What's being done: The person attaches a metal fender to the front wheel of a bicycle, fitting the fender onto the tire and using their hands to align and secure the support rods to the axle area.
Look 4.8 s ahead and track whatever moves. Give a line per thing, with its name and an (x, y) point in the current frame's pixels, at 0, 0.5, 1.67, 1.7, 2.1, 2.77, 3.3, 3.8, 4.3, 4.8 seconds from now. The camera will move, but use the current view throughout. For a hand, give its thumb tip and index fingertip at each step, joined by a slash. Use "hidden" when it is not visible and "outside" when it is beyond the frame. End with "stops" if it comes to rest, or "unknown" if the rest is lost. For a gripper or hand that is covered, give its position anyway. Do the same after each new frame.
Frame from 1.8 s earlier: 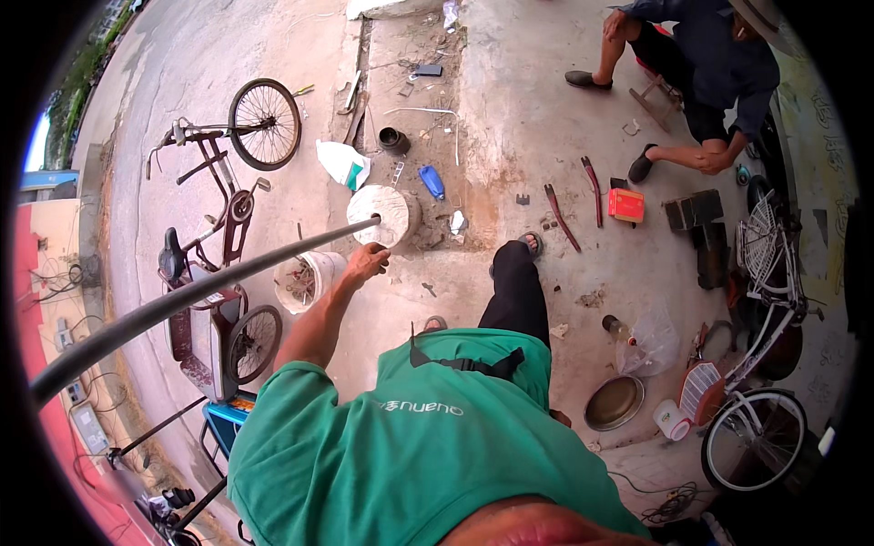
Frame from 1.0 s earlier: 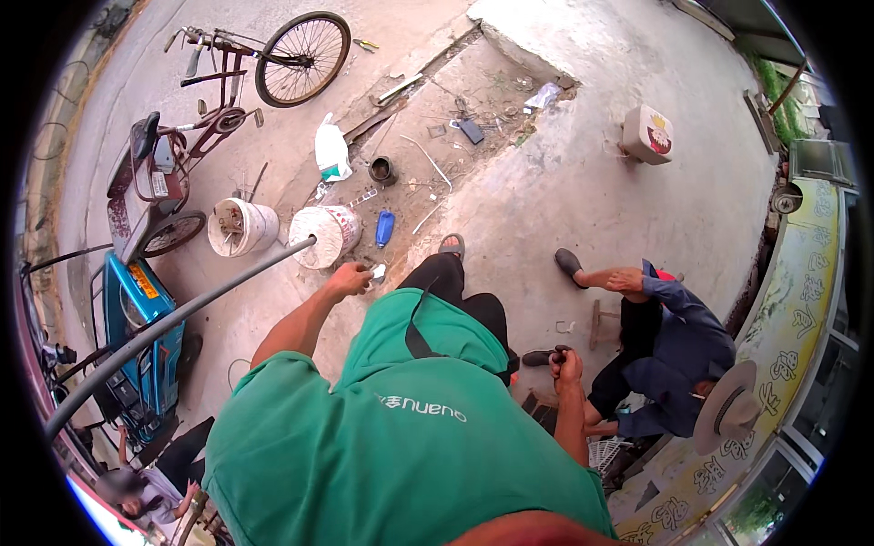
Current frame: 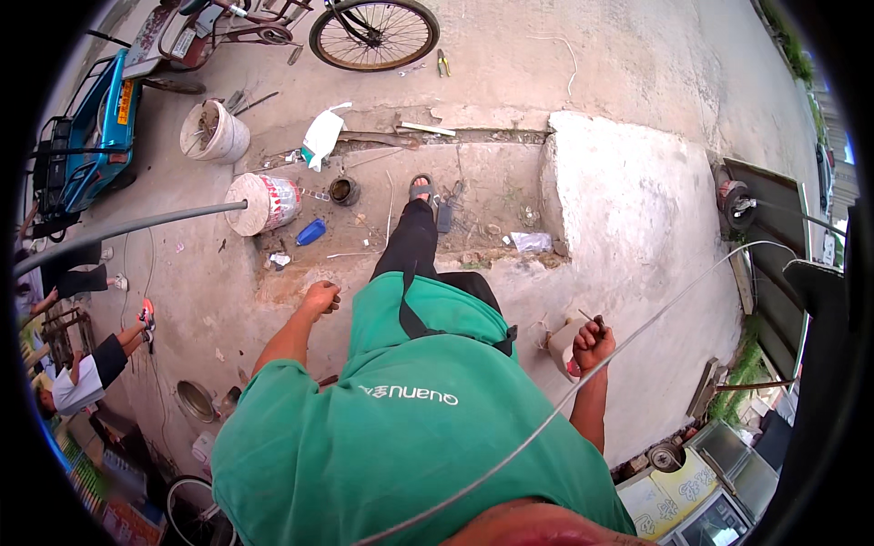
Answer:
long metal bolt: (589, 318) (506, 75) (432, 42) (427, 38) (411, 23) (388, 2) hidden hidden hidden hidden
left hand: (338, 288)/(337, 292) (347, 175)/(349, 181) (506, 216)/(509, 217) (497, 215)/(500, 215) (422, 72)/(424, 78) (412, 38)/(414, 39) (367, 50)/(364, 53) (364, 55)/(360, 59) (354, 50)/(352, 53) (371, 45)/(369, 50)
right hand: (604, 323)/(599, 316) (521, 73)/(521, 75) (431, 33)/(435, 36) (427, 30)/(432, 33) (401, 0)/(401, 2) outside/(390, 0) (376, 4)/(374, 7) (366, 21)/(364, 26) (367, 27)/(364, 32) (371, 20)/(367, 24)

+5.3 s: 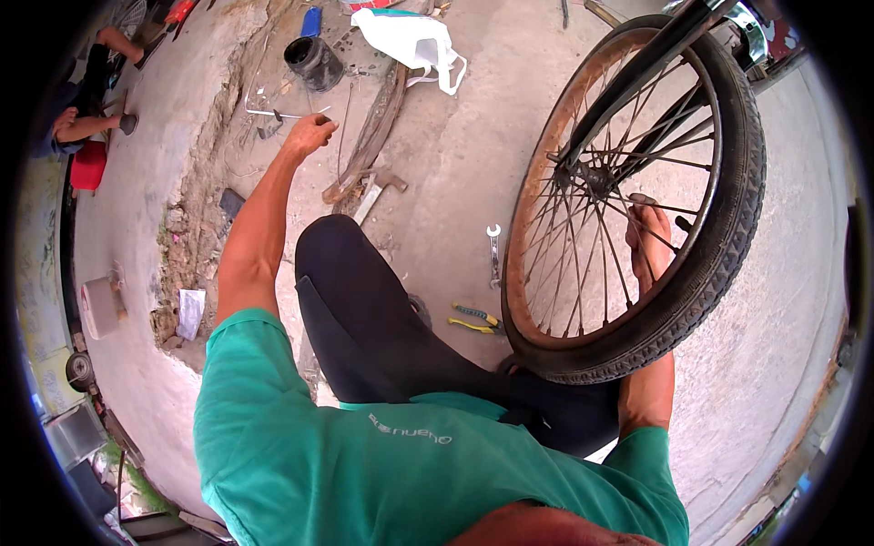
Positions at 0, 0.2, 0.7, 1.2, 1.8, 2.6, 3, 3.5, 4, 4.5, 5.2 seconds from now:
maroon metal fender: (377, 130) (377, 130) (377, 130) (371, 139) (323, 115) outside outside outside outside outside outside
long metal bolt: hidden hidden hidden hidden hidden (703, 182) (760, 162) (791, 245) hidden hidden hidden
left hand: (338, 124)/(333, 129) (332, 188)/(322, 174) (337, 182)/(331, 181) (356, 191)/(347, 189) (260, 115)/(258, 115) unknown
right hand: (639, 204)/(632, 197) (637, 211)/(629, 203) (628, 194)/(620, 190) (636, 202)/(630, 195) (626, 176)/(617, 175) (712, 196)/(700, 185) (782, 154)/(737, 162) unknown

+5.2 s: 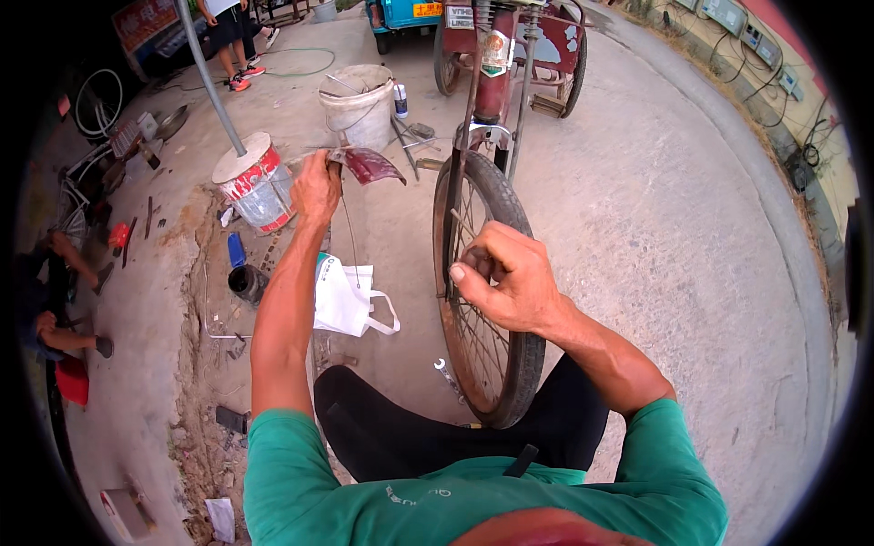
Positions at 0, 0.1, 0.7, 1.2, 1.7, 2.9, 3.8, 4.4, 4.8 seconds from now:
maroon metal fender: (352, 160) (372, 150) (428, 141) (433, 142) (434, 148) (438, 154) (465, 152) stops
long metal bolt: hidden hidden (478, 237) (497, 221) (536, 211) (564, 173) (522, 142) (509, 140) (508, 138)
tricycle front wheel with fork: (481, 293) (481, 293) (481, 293) (481, 293) (483, 276) (469, 281) (489, 269) stops
left hand: (331, 161)/(325, 152) (339, 151)/(334, 146) (403, 146)/(399, 142) (413, 149)/(411, 136) (419, 159)/(425, 148) (437, 177)/(431, 158) (447, 181)/(451, 147) (429, 175)/(427, 155) (433, 177)/(434, 153)
right hand: (458, 272)/(475, 266) (463, 268)/(477, 263) (487, 282)/(493, 274) (508, 265)/(509, 259) (549, 242)/(546, 243) (589, 177)/(566, 173) (539, 152)/(539, 146) stops

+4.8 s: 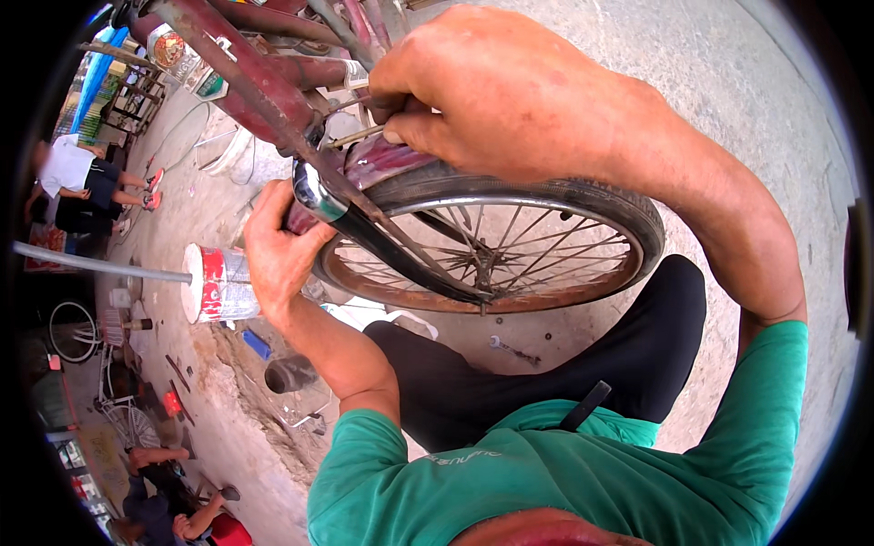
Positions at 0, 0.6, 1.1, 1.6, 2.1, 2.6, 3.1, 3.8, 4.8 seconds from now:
maroon metal fender: (335, 180) (346, 181) (334, 182) (330, 177) (333, 177) (342, 181) (340, 179) (360, 180) (302, 198)
long metal bolt: (358, 135) (389, 116) hidden hidden hidden hidden hidden (471, 109) hidden
left hand: (332, 224)/(311, 193) (349, 214)/(316, 172) (348, 205)/(308, 164) (343, 200)/(308, 162) (341, 202)/(310, 166) (345, 207)/(315, 166) (346, 207)/(311, 165) (359, 225)/(334, 155) (389, 339)/(338, 296)
right hand: (420, 123)/(416, 109) (407, 126)/(401, 98) (426, 109)/(428, 80) (420, 112)/(425, 79) (427, 105)/(434, 68) (445, 102)/(462, 77) (423, 114)/(432, 87) (499, 133)/(492, 106) (389, 307)/(355, 263)

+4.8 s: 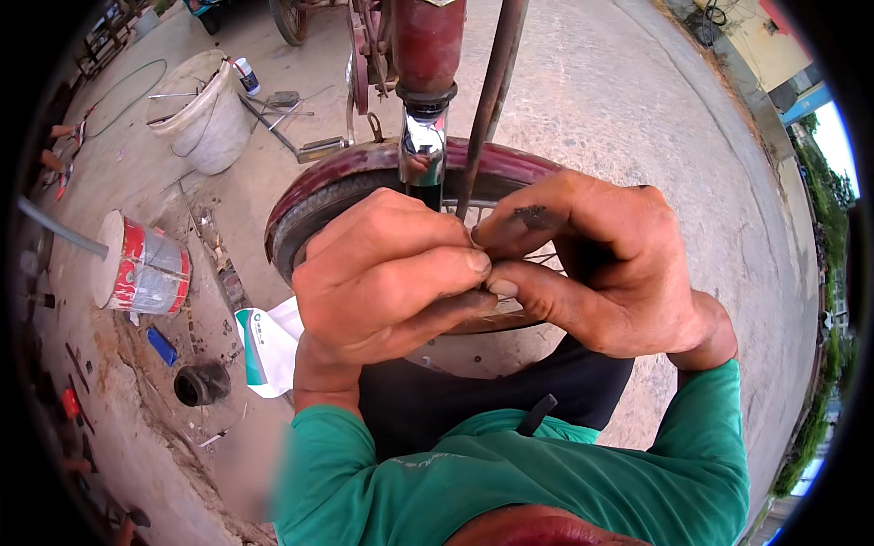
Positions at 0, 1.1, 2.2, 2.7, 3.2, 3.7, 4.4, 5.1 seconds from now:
maroon metal fender: (382, 157) (382, 157) (390, 150) (380, 154) (371, 162) (390, 148) stops
long metal bolt: hidden (537, 190) (494, 119) (504, 114) (458, 117) (506, 113) hidden hidden
left hand: (510, 309)/(474, 260) (349, 204)/(325, 177) (319, 129)/(316, 124) (310, 130)/(311, 121) (331, 128)/(329, 117) (332, 122)/(327, 110) (349, 123)/(340, 109) (344, 122)/(337, 107)
right hand: (508, 279)/(494, 229) (606, 204)/(603, 170) (538, 115)/(535, 98) (545, 106)/(540, 99) (493, 116)/(490, 104) (514, 121)/(511, 91) (508, 124)/(515, 99) (505, 118)/(509, 107)

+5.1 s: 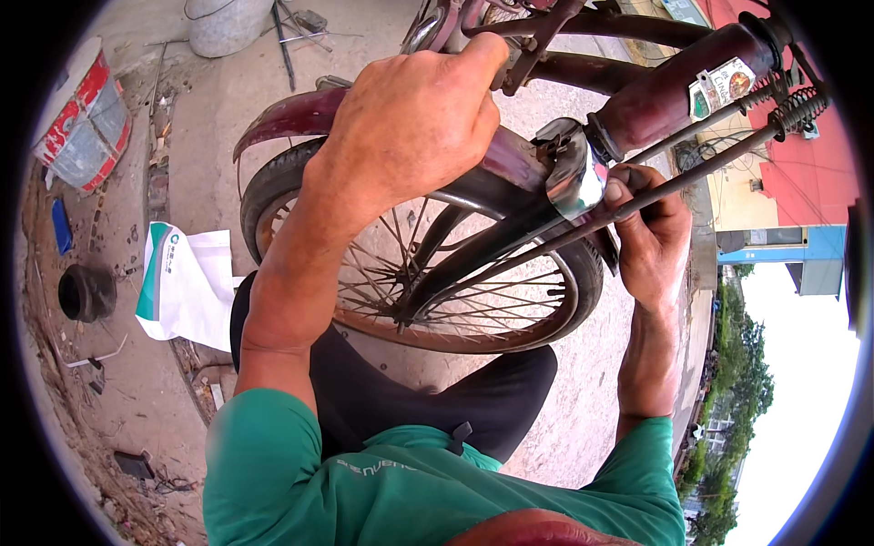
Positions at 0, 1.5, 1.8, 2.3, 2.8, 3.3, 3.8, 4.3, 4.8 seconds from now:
maroon metal fender: (494, 150) (485, 130) (486, 126) (497, 136) (492, 142) (513, 161) stops
left hand: (477, 90)/(481, 72) (463, 64)/(461, 46) (473, 55)/(467, 40) (487, 68)/(487, 54) (496, 162)/(499, 117) (511, 130)/(486, 116) (507, 129)/(495, 108) (513, 138)/(509, 119) (520, 125)/(527, 110)
right hand: (607, 188)/(605, 178) (596, 177)/(593, 172) (592, 177)/(588, 167) (584, 178)/(583, 170) (579, 175)/(576, 166) (585, 174)/(582, 161) (582, 170)/(577, 167) (586, 179)/(578, 169) (589, 178)/(581, 171)

